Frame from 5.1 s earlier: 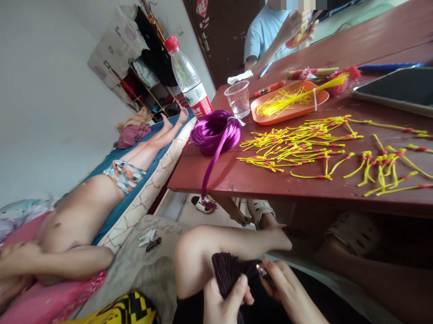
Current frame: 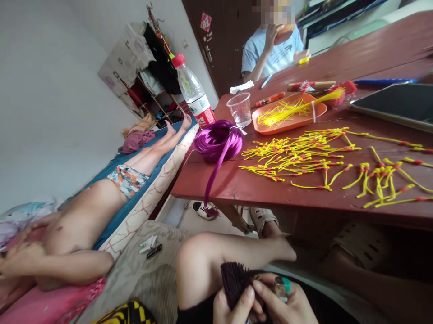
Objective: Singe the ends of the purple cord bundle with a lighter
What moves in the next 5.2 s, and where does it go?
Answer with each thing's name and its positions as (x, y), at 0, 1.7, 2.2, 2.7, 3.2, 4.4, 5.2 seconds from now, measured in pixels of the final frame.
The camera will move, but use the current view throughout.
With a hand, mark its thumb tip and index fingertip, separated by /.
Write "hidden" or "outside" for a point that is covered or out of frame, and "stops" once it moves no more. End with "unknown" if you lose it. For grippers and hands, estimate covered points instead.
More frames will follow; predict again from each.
lighter with green top: (281, 288) (283, 288) (282, 288) (283, 285) (273, 286) (269, 289) (272, 287)
right hand: (251, 281)/(253, 297) (252, 280)/(252, 289) (252, 282)/(252, 297) (270, 269)/(260, 286) (269, 265)/(274, 296) (270, 268)/(274, 300) (270, 267)/(275, 296)

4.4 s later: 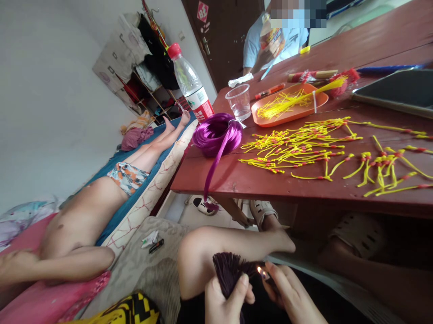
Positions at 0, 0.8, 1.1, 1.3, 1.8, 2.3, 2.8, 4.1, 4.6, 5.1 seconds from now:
lighter with green top: (269, 279) (271, 277) (270, 277) (269, 278) (270, 279) (271, 274) (268, 281) (284, 280) (277, 274) (270, 277)
left hand: (249, 273)/(251, 292) (251, 276)/(253, 295) (254, 281)/(256, 300) (253, 280)/(256, 300) (256, 285)/(256, 306) (251, 278)/(252, 297) (251, 276)/(251, 291) (254, 273)/(252, 271) (250, 272)/(248, 272) (248, 273)/(246, 281)
right hand: (269, 259)/(273, 289) (270, 257)/(274, 285) (268, 257)/(273, 285) (266, 259)/(273, 287) (267, 258)/(273, 287) (271, 256)/(273, 282) (266, 262)/(268, 290) (253, 274)/(254, 285) (254, 275)/(257, 287) (269, 260)/(270, 283)

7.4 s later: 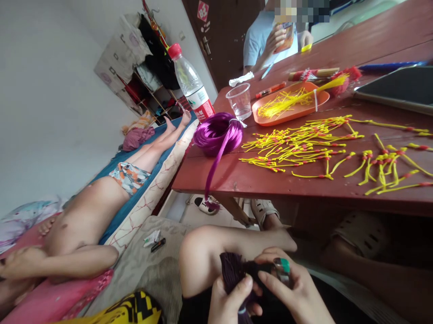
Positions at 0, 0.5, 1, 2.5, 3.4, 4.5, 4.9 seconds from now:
lighter with green top: (283, 270) (281, 272) (281, 274) (280, 273) (272, 274) (270, 276) (270, 277)
left hand: (253, 275)/(255, 284) (258, 277)/(261, 283) (255, 275)/(257, 281) (253, 274)/(254, 289) (251, 274)/(254, 297) (251, 275)/(253, 293) (251, 275)/(252, 289)
right hand: (259, 270)/(256, 267) (255, 271)/(262, 286) (253, 272)/(260, 289) (252, 271)/(257, 290) (268, 255)/(279, 290) (267, 256)/(279, 290) (265, 258)/(279, 290)

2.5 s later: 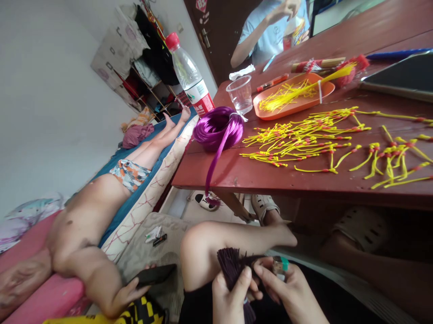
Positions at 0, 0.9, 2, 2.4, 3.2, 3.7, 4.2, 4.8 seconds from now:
lighter with green top: (280, 267) (273, 268) (270, 270) (270, 271) (270, 269) (274, 266) (272, 266) (282, 267)
left hand: (253, 268)/(254, 283) (251, 268)/(254, 290) (251, 270)/(253, 287) (252, 269)/(253, 282) (254, 271)/(255, 286) (254, 271)/(254, 276) (247, 264)/(248, 264) (259, 271)/(262, 283)
right hand: (252, 265)/(257, 284) (268, 249)/(279, 283) (267, 251)/(279, 283) (265, 253)/(280, 284) (267, 250)/(280, 282) (253, 273)/(249, 266) (252, 264)/(255, 273) (256, 266)/(265, 283)

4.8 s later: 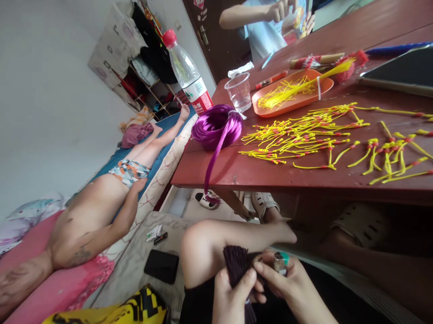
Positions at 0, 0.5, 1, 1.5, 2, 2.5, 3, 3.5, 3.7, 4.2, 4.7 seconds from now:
dark purple cord bundle: (236, 269) (230, 268) (230, 269) (230, 269) (232, 269) (228, 267) (238, 270) (236, 270) (236, 269) (231, 268) (229, 267)
lighter with green top: (281, 263) (278, 263) (271, 265) (270, 266) (270, 265) (278, 262) (281, 265) (279, 266) (280, 263) (280, 261) (269, 265)
left hand: (258, 268)/(261, 279) (251, 264)/(252, 275) (251, 265)/(252, 276) (251, 266)/(251, 276) (253, 265)/(254, 279) (249, 261)/(250, 259) (261, 271)/(261, 273) (259, 270)/(258, 274) (259, 270)/(260, 275) (253, 265)/(253, 274) (250, 263)/(251, 276)
right hand: (255, 263)/(264, 280) (255, 262)/(258, 273) (269, 247)/(278, 278) (265, 249)/(278, 280) (268, 248)/(278, 278) (251, 261)/(256, 275) (253, 263)/(258, 276) (250, 268)/(260, 279) (254, 262)/(259, 273) (254, 263)/(253, 257) (265, 249)/(276, 280)

